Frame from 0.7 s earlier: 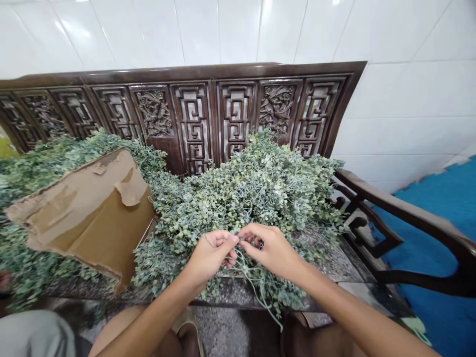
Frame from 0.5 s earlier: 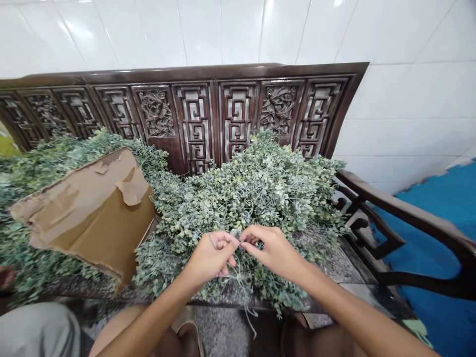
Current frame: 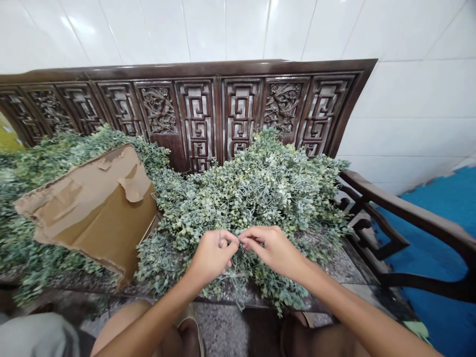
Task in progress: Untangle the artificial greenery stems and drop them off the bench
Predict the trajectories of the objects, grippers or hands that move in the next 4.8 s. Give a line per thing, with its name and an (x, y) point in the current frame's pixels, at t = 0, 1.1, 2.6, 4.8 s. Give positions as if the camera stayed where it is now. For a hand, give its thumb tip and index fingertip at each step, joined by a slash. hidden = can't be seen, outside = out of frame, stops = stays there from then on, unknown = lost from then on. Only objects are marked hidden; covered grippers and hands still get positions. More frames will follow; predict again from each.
thin bare green plastic stem: (239, 270) (245, 264) (255, 218) (355, 243)
left hand: (236, 244)/(239, 246) (229, 234)/(228, 243) (235, 212)/(237, 212) (222, 220)/(222, 216)
right hand: (247, 239)/(239, 245) (244, 274)/(245, 273) (256, 210)/(248, 190) (348, 234)/(365, 245)

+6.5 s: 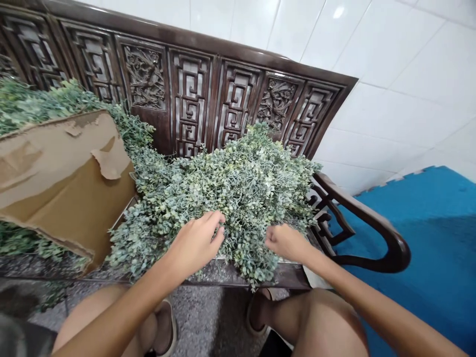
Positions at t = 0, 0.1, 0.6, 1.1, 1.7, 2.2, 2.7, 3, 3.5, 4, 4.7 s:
leafy artificial greenery sprig: (257, 256) (259, 241) (270, 193) (252, 201) (243, 220) (240, 228) (242, 227) (248, 229) (248, 224) (247, 227) (241, 224)
left hand: (220, 227)/(225, 226) (217, 225)/(221, 225) (218, 223)/(221, 222) (232, 216)/(223, 193) (234, 214)/(225, 211) (227, 238)/(222, 230) (228, 221)/(236, 198) (243, 225)/(232, 196) (240, 209)/(239, 203) (226, 213)/(228, 207) (237, 209)/(231, 194)
right hand: (270, 238)/(273, 244) (276, 218)/(275, 224) (297, 159)/(293, 164) (279, 165)/(276, 175) (251, 199)/(257, 205) (251, 215)/(250, 212) (244, 207)/(245, 210) (248, 201)/(260, 207) (253, 195)/(267, 206) (263, 186)/(261, 207) (231, 230)/(245, 218)

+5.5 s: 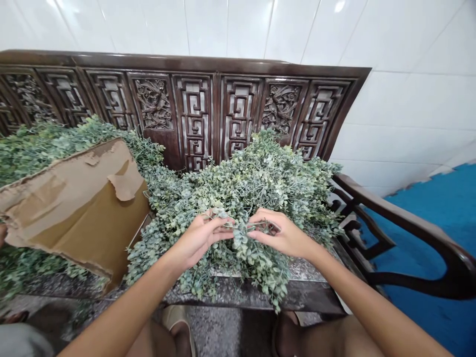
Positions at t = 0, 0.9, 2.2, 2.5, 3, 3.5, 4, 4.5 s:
leafy artificial greenery sprig: (251, 248) (252, 254) (255, 261) (253, 261) (253, 262) (254, 275) (264, 263) (251, 264)
left hand: (228, 217)/(225, 216) (246, 249)/(235, 234) (244, 248)/(241, 246) (235, 236)/(235, 230) (234, 238)/(235, 240) (247, 254)/(249, 257) (142, 222)/(142, 226) (233, 242)/(229, 240)
right hand: (251, 234)/(248, 228) (247, 235)/(255, 241) (241, 241)/(247, 247) (243, 236)/(246, 244) (241, 236)/(239, 241) (241, 245)/(245, 252) (252, 232)/(253, 238) (237, 228)/(243, 237)

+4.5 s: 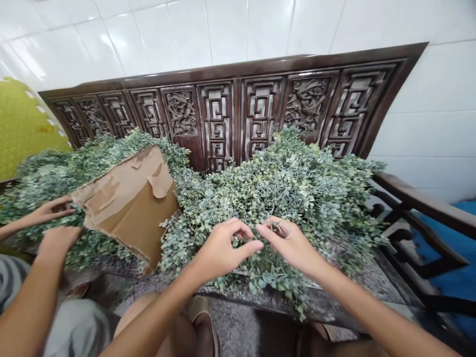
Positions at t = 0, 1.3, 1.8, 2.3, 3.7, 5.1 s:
leafy artificial greenery sprig: (272, 262) (271, 255) (265, 255) (267, 256) (277, 262) (280, 263)
left hand: (255, 239)/(250, 237) (250, 231)/(249, 233) (248, 241)/(249, 222) (242, 239)/(245, 222) (253, 230)/(254, 239) (254, 237)/(265, 234)
right hand: (258, 226)/(264, 235) (261, 239)/(261, 234) (263, 231)/(266, 239) (263, 232)/(264, 238) (267, 228)/(266, 240) (267, 236)/(263, 239)

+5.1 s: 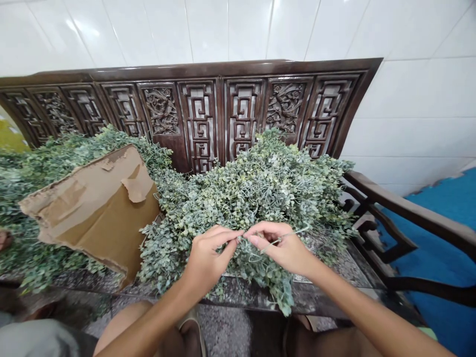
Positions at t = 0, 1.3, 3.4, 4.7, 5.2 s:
leafy artificial greenery sprig: (262, 264) (271, 278) (266, 266) (262, 249) (260, 259)
left hand: (237, 239)/(247, 235) (250, 257)/(257, 261) (153, 225)/(148, 228) (248, 234)/(253, 234) (247, 232)/(251, 234)
right hand: (249, 238)/(245, 240) (250, 235)/(256, 245) (251, 235)/(261, 237) (269, 215)/(272, 205) (256, 237)/(259, 235)

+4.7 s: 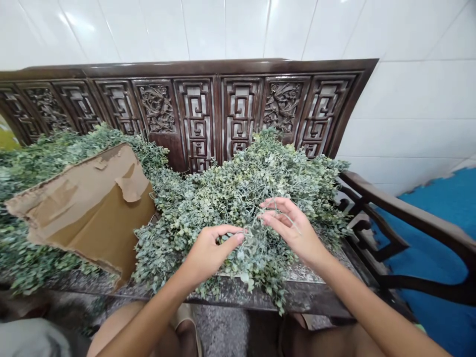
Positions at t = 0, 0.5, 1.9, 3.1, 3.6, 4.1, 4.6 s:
leafy artificial greenery sprig: (257, 250) (255, 260) (256, 260) (254, 255) (247, 268) (241, 270) (232, 271)
left hand: (243, 234)/(248, 234) (242, 233)/(246, 234) (237, 233)/(245, 235) (238, 244)/(233, 244) (232, 248)/(232, 248) (226, 243)/(231, 242) (227, 235)/(235, 241)
right hand: (264, 215)/(268, 206) (251, 238)/(254, 236) (260, 229)/(258, 229) (253, 243)/(253, 239) (247, 240)/(237, 242) (244, 244)/(238, 245) (240, 246)/(236, 249)

